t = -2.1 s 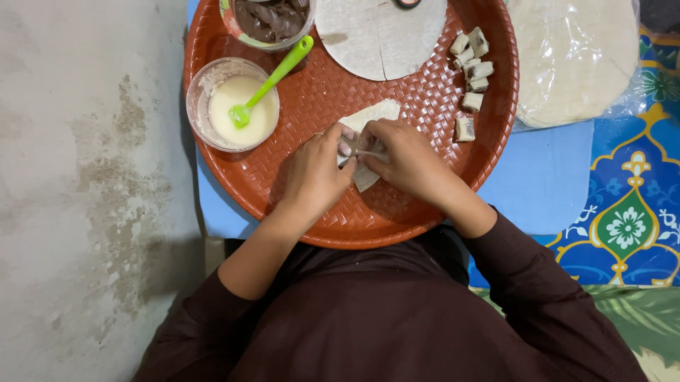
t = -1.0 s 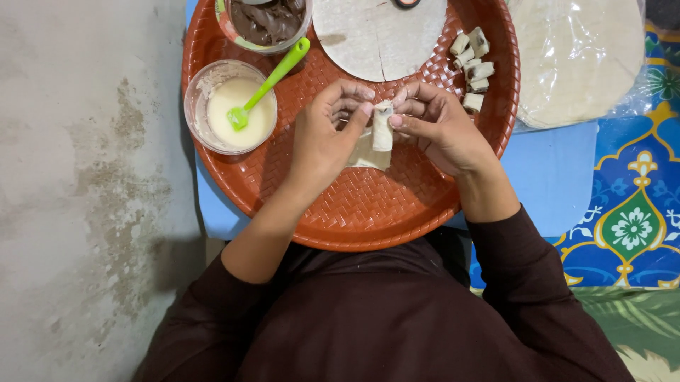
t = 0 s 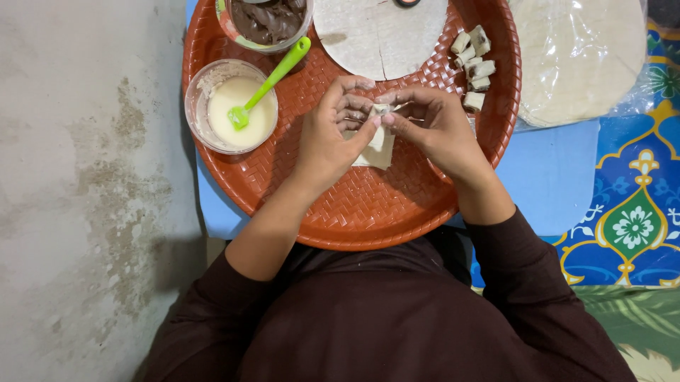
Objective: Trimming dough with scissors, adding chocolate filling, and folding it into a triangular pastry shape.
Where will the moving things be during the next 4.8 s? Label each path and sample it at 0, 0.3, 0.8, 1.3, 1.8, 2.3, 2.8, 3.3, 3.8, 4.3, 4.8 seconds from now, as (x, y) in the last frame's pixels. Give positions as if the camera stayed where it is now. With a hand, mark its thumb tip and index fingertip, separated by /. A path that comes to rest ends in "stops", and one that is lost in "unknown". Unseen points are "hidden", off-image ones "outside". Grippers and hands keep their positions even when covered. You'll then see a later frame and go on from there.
left hand: (375, 121)/(368, 85) (379, 125)/(369, 89) (377, 121)/(377, 99) (375, 123)/(371, 105) (375, 118)/(380, 112) (376, 116)/(376, 102) (370, 112)/(373, 104) (371, 117)/(365, 82) stops
right hand: (383, 121)/(384, 103) (388, 115)/(389, 101) (385, 117)/(384, 92) (380, 116)/(397, 84) (385, 116)/(397, 86) (380, 119)/(389, 103) (384, 122)/(386, 114) (386, 114)/(389, 95) (384, 111)/(388, 105) (379, 122)/(384, 107) (384, 122)/(390, 108)

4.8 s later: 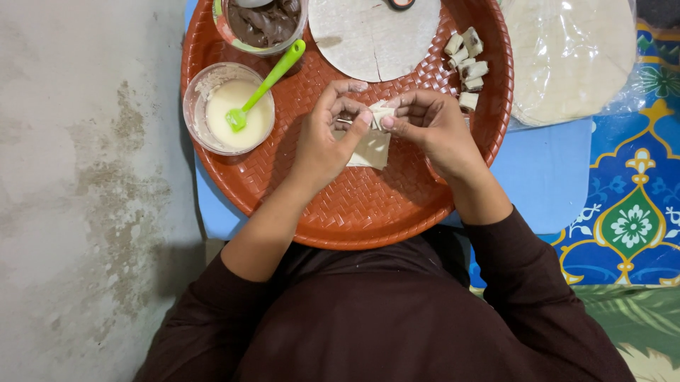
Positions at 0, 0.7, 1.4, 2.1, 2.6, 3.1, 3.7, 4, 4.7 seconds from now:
folded pastry wrapper piece: (381, 115) (383, 113) (384, 110) (378, 112) (379, 110) (374, 108) (380, 109) (375, 110) (363, 109)
left hand: (369, 118)/(362, 88) (357, 115)/(356, 86) (384, 128)/(378, 104) (375, 120)/(363, 92) (374, 116)/(357, 92) (367, 118)/(356, 90) (363, 117)/(357, 85) (365, 116)/(360, 86) (361, 122)/(359, 102)
right hand: (380, 123)/(386, 109) (388, 109)/(394, 83) (389, 114)/(397, 83) (382, 120)/(393, 92) (384, 115)/(395, 86) (381, 116)/(390, 96) (378, 114)/(381, 100) (376, 122)/(378, 120) (393, 110)/(395, 99)

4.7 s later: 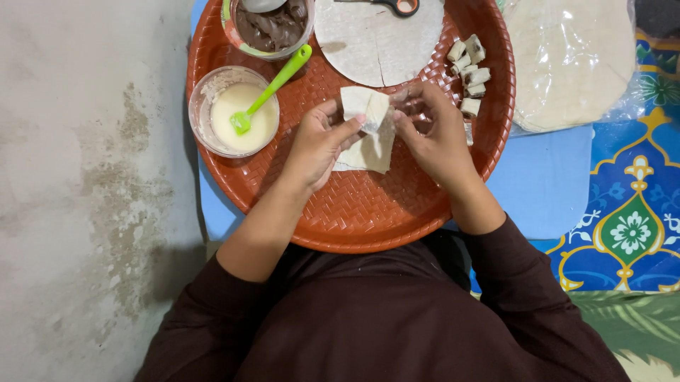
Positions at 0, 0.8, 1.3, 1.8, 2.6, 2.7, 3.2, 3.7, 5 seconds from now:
left hand: (364, 122)/(362, 103) (353, 110)/(348, 82) (347, 124)/(356, 103) (343, 122)/(356, 103) (348, 121)/(333, 117) (350, 125)/(336, 115) (355, 128)/(342, 106) (352, 128)/(338, 109) (350, 127)/(341, 115)
right hand: (396, 111)/(398, 100) (388, 126)/(394, 98) (383, 120)/(370, 108) (383, 124)/(379, 123) (394, 141)/(389, 130) (391, 143)/(392, 139) (405, 139)/(379, 129) (403, 150)/(375, 132) (410, 143)/(376, 128)

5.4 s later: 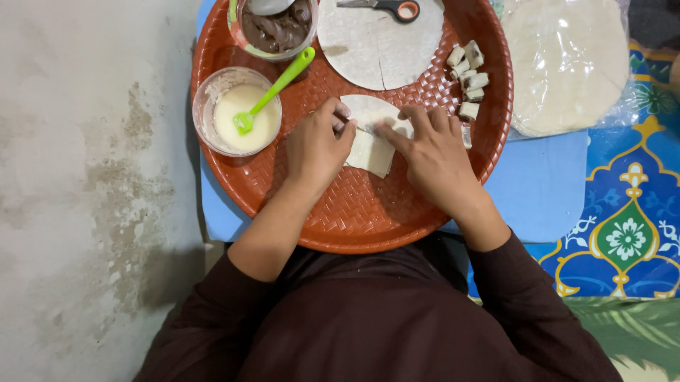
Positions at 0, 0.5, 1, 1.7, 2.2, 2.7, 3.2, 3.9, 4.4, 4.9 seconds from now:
left hand: (352, 126)/(345, 120) (346, 118)/(340, 123) (356, 126)/(347, 135) (363, 126)/(356, 125) (367, 123)/(357, 109) (366, 122)/(355, 99) (360, 124)/(358, 119) (359, 122)/(352, 112) (357, 116)/(347, 110) (357, 113)/(347, 108)
right hand: (422, 146)/(382, 129) (404, 139)/(371, 125) (420, 146)/(386, 131) (414, 138)/(403, 123) (405, 135)/(400, 125) (404, 135)/(400, 125) (399, 149)/(386, 146) (406, 141)/(379, 134) (401, 140)/(375, 133) (409, 140)/(375, 127)

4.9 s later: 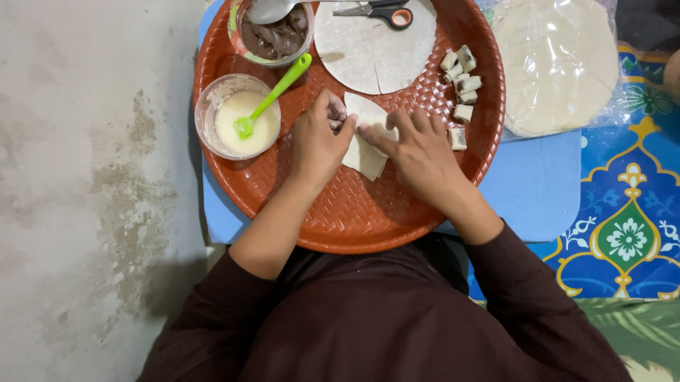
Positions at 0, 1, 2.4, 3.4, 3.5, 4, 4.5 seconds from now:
folded pastry wrapper piece: (368, 118) (365, 117) (381, 132) (382, 133) (382, 133) (380, 134) (375, 129)
left hand: (351, 118)/(340, 114) (342, 112)/(335, 109) (363, 134)/(361, 113) (351, 135)/(356, 132) (351, 138)/(357, 133) stops
right hand: (403, 143)/(369, 131) (404, 145)/(365, 126) (393, 125)/(396, 107) (398, 128)/(399, 120) (401, 128)/(399, 121) (400, 133)/(396, 125) (384, 148)/(381, 139)

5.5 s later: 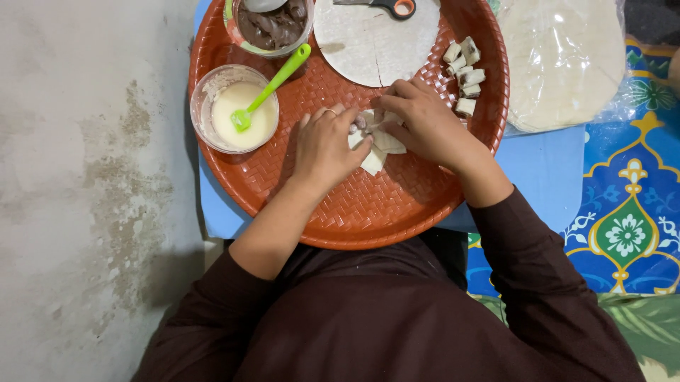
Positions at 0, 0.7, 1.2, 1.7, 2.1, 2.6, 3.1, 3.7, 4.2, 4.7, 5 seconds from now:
folded pastry wrapper piece: (380, 132) (383, 125) (392, 113) (390, 118) (394, 122) (392, 117) (396, 118) (396, 118) (395, 118) (388, 119) (388, 120)
left hand: (369, 140)/(358, 127) (369, 133)/(364, 121) (374, 117)/(371, 98) (375, 120)/(372, 102) (375, 124)/(376, 104) (370, 113)/(371, 101) (372, 125)/(376, 106) (378, 124)/(374, 110) (376, 119)/(376, 110) (370, 118)/(374, 108) (367, 119)/(373, 109)
right hand: (385, 127)/(384, 118) (387, 126)/(385, 116) (387, 119)/(389, 95) (390, 121)/(390, 105) (393, 120)/(391, 105) (392, 123)/(390, 113) (394, 116)/(393, 101) (389, 116)/(392, 98) (389, 112)/(393, 96) (390, 115)/(389, 103) (393, 117)/(388, 108)

